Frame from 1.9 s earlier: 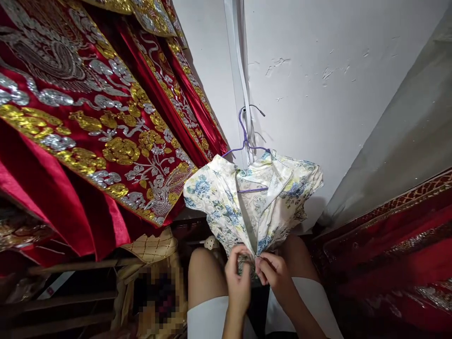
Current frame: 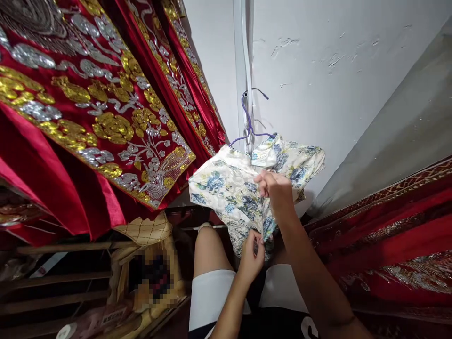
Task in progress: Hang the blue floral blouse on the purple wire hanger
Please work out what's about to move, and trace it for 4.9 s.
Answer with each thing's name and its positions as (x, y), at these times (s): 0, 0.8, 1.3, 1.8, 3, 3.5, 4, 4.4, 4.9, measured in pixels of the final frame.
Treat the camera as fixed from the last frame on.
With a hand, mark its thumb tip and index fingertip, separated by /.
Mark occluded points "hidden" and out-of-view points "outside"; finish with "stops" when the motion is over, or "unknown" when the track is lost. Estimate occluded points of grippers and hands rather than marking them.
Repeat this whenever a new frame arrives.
blue floral blouse: (247, 190) (250, 200) (237, 186) (249, 210) (264, 251) (256, 264) (265, 247) (242, 208) (249, 209)
left hand: (261, 240)/(261, 244) (245, 170)/(249, 167) (155, 157)/(168, 163) (208, 219)/(211, 218) outside/(318, 293) (230, 232)/(242, 209) (251, 271)/(242, 265) (207, 207)/(208, 206) (216, 167)/(218, 161)
right hand: (259, 176)/(255, 189) (255, 173)/(248, 186) (253, 205)/(258, 218) (267, 247)/(269, 261) (278, 231)/(257, 235) (281, 258)/(256, 231) (277, 202)/(268, 211) (268, 174)/(262, 176) (277, 181)/(270, 180)

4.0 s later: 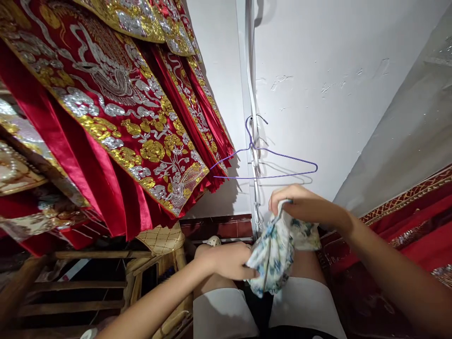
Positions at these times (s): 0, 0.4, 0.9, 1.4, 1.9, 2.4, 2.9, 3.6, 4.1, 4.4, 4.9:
blue floral blouse: (274, 252) (252, 217) (258, 216) (263, 209) (259, 208) (256, 206) (269, 194) (208, 265) (259, 205) (254, 213) (252, 209)
purple wire hanger: (254, 156) (254, 156) (254, 156) (254, 156) (255, 153) (255, 150) (238, 141) (205, 223) (243, 175) (256, 158) (264, 156)
left hand: (262, 277)/(253, 272) (219, 216)/(219, 215) (228, 178)/(229, 173) (225, 179)/(226, 177) unknown
right hand: (283, 209)/(276, 217) (275, 184)/(269, 186) (284, 191)/(277, 190) (301, 171)/(301, 147) unknown

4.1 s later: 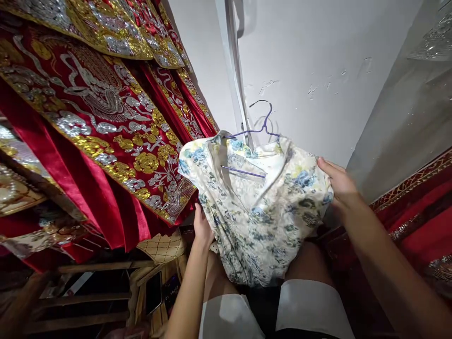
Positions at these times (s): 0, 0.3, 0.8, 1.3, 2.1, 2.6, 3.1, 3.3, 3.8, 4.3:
purple wire hanger: (233, 182) (247, 163) (252, 162) stops
right hand: (312, 159)/(308, 166) (302, 182)/(299, 193) (266, 241)/(269, 252) (265, 239)/(270, 245) (271, 235)/(270, 233) (278, 237)/(277, 234) (277, 242)/(276, 244) (268, 252)/(266, 255) (268, 204)/(268, 210) (266, 170)/(265, 171)

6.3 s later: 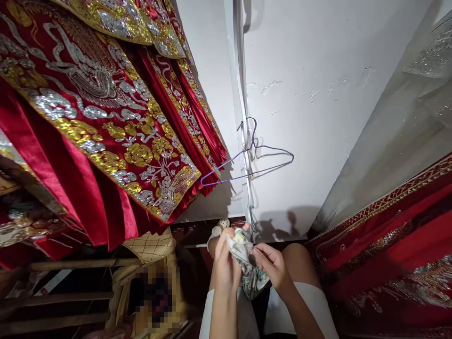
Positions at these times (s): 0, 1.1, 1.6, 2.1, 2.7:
blue floral blouse: (247, 262) hidden (279, 293) (261, 232) (249, 213)
left hand: (234, 236)/(234, 240) (231, 252)/(243, 242) (266, 214)/(282, 259) (235, 212)/(217, 217) (209, 190)/(208, 193)

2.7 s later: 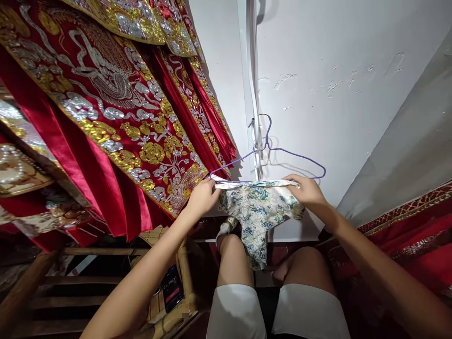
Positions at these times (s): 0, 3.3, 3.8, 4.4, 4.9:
blue floral blouse: (258, 212) hidden (255, 221) (250, 216) (251, 213)
purple wire hanger: (267, 158) hidden hidden (257, 160) (257, 160)
right hand: (287, 186)/(281, 182) (273, 294)/(254, 246) (284, 245)/(278, 255) (270, 240)/(271, 242) (285, 238)/(284, 240)

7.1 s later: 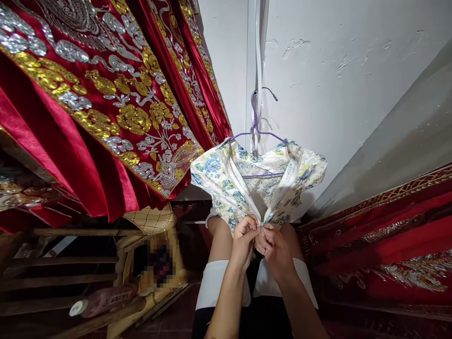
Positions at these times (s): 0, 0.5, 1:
blue floral blouse: (256, 188) (268, 188) (261, 188)
right hand: (263, 228)/(268, 242) (263, 225)/(261, 239) (274, 191)/(267, 200)

